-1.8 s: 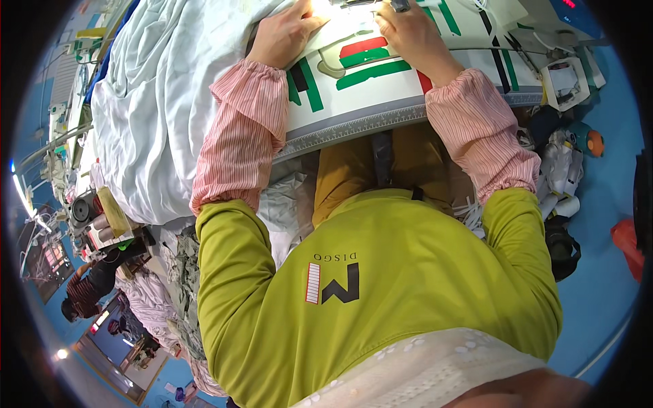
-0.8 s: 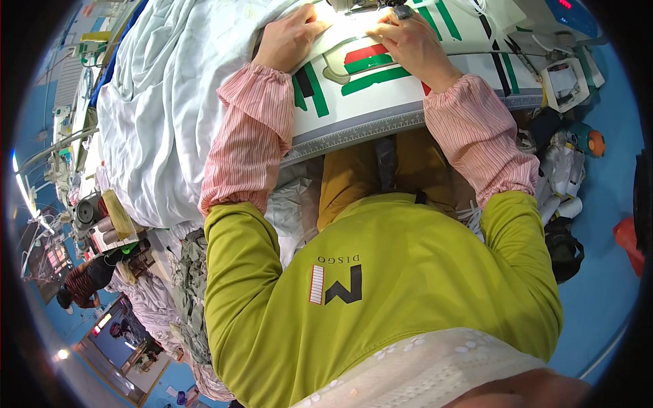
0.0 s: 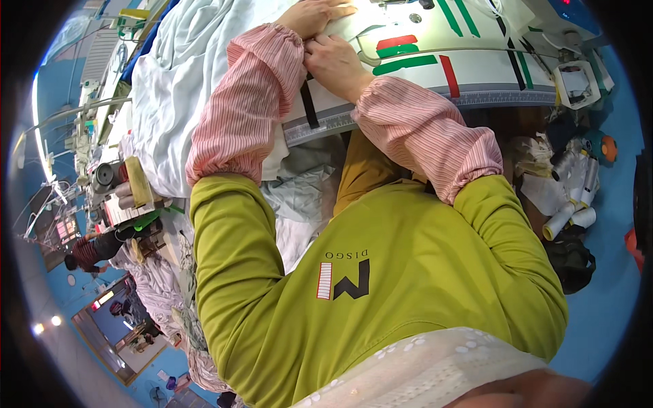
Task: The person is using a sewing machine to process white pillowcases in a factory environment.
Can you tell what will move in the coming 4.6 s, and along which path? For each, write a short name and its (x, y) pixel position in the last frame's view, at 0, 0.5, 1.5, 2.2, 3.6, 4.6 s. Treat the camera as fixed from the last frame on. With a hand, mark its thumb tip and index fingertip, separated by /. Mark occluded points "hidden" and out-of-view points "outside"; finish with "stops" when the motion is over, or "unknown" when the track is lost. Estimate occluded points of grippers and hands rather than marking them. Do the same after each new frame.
large pale white fabric piece: (194, 87) (244, 84) (273, 84) (316, 134) (272, 215) (302, 258)
left hand: (331, 25)/(349, 11) (376, 57)/(354, 61) (237, 74)/(215, 72) (290, 59)/(275, 49) (393, 287)/(400, 281) (354, 308)/(365, 310)
right hand: (313, 62)/(307, 55) (433, 98)/(431, 95) (377, 21)/(367, 24) (409, 204)/(403, 175) (416, 283)/(413, 279) (386, 239)/(374, 240)

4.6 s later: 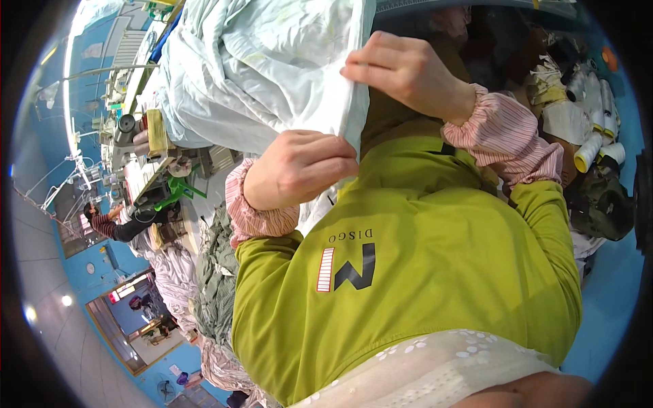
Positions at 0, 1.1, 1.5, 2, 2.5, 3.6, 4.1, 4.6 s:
large pale white fabric piece: (267, 69) (305, 20) (300, 16) (297, 18) (293, 23) (261, 110) (245, 109) (251, 84)
left hand: (339, 175)/(351, 168) (297, 22)/(282, 7) (290, 4)/outside outside outside (317, 145)/(315, 143) (330, 136)/(322, 139) (340, 142)/(334, 141)
right hand: (369, 78)/(351, 68) (434, 83)/(426, 73) (421, 43)/(414, 33) outside outside (385, 101)/(375, 90) (334, 65)/(329, 65) (369, 83)/(360, 77)

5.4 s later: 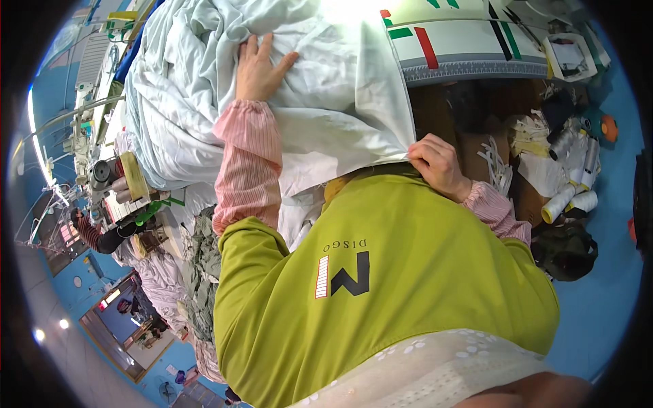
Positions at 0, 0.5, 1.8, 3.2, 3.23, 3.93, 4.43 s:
large pale white fabric piece: (281, 92) (277, 72) (237, 119) (257, 197) (263, 203) (293, 241) (273, 260)
left hand: (296, 55)/(269, 33) (270, 20)/outside (304, 72)/(299, 41) (365, 225)/(385, 213) (369, 242)/(390, 234) (358, 291)/(369, 292) (285, 296)/(294, 308)
right hand: (411, 158)/(415, 156) (400, 108)/(405, 103) (358, 137)/(352, 114) (395, 283)/(377, 272) (394, 285)/(377, 275) (403, 218)/(405, 214) (344, 214)/(341, 215)

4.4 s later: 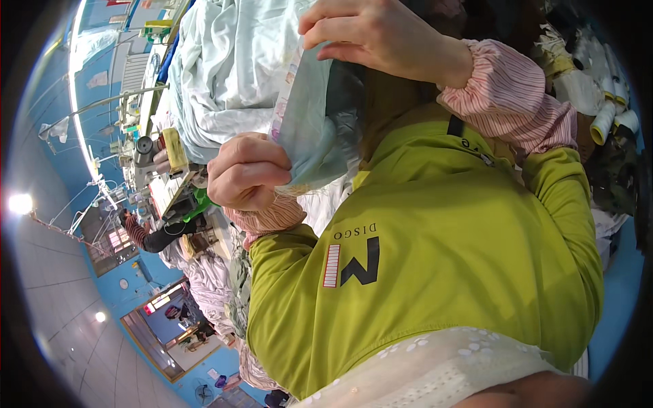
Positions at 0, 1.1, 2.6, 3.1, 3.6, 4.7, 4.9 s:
large pale white fabric piece: (255, 82) (296, 38) (292, 16) (300, 49) (275, 92) (268, 96) (280, 65)
left hand: (278, 166)/(281, 167) (289, 41)/(270, 30) outside outside (360, 94)/(351, 87) (354, 195)/(339, 194) (335, 55)/(328, 39)
right hand: (332, 47)/(322, 35) (441, 92)/(442, 86) outside outside (380, 71)/(380, 69) (389, 130)/(377, 127) (451, 128)/(447, 123)

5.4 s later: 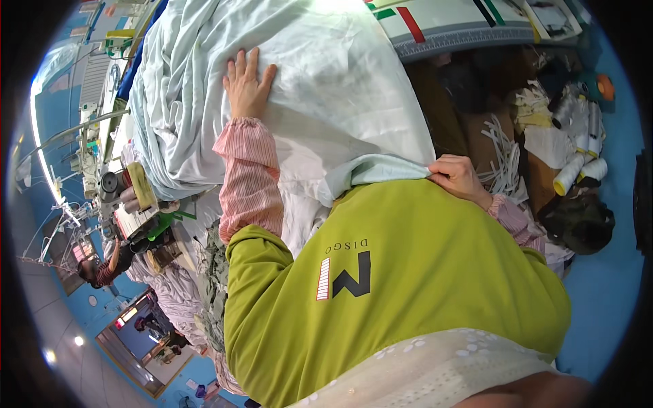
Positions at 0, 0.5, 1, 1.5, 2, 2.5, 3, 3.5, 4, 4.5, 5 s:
large pale white fabric piece: (281, 92) (277, 72) (274, 57) (277, 54) (270, 56) (237, 90) (286, 126) (249, 139) (281, 103) (274, 69) (278, 73)
left hand: (274, 66)/(255, 48) (258, 30)/(241, 16) (242, 6)/outside outside outside (307, 67)/(293, 37) (294, 76)/(289, 60) (335, 243)/(353, 242) (291, 94)/(272, 71) (257, 52)/(238, 37) (238, 19)/(225, 11)
right hand: (430, 177)/(431, 172) (418, 137)/(416, 129) (408, 83)/(398, 73) (378, 26)/(368, 20) (366, 12)/(344, 5) (399, 117)/(401, 100) (393, 200)/(386, 187) (387, 211)/(384, 198) (420, 151)/(414, 150) (412, 108)/(401, 104) (397, 54)/(380, 50)

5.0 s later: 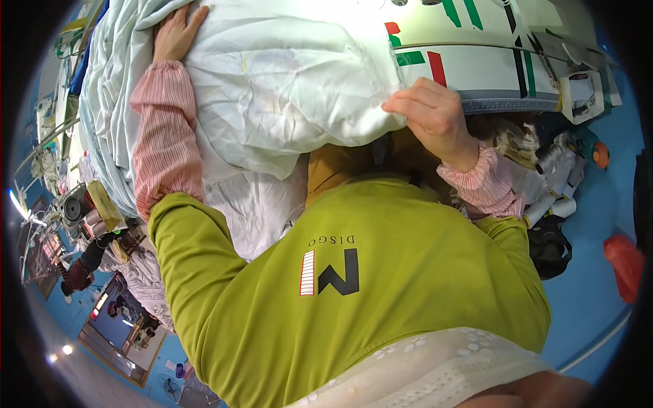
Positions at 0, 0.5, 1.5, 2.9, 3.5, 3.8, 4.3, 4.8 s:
large pale white fabric piece: (250, 87) (248, 75) (201, 120) (185, 86) (163, 80) (156, 79) (154, 81) (141, 89)
left hand: (202, 10)/outside outside (379, 100)/(378, 88) (368, 71)/(374, 64) (338, 7)/outside (338, 4)/outside (336, 4)/(338, 2) (307, 21)/(320, 12)
right hand: (408, 107)/(391, 104) (393, 39)/(375, 35) (409, 95)/(396, 88) (390, 87)/(389, 74) (376, 29)/(374, 13) (387, 26)/(390, 14) (382, 27)/(381, 10) (329, 88)/(308, 72)

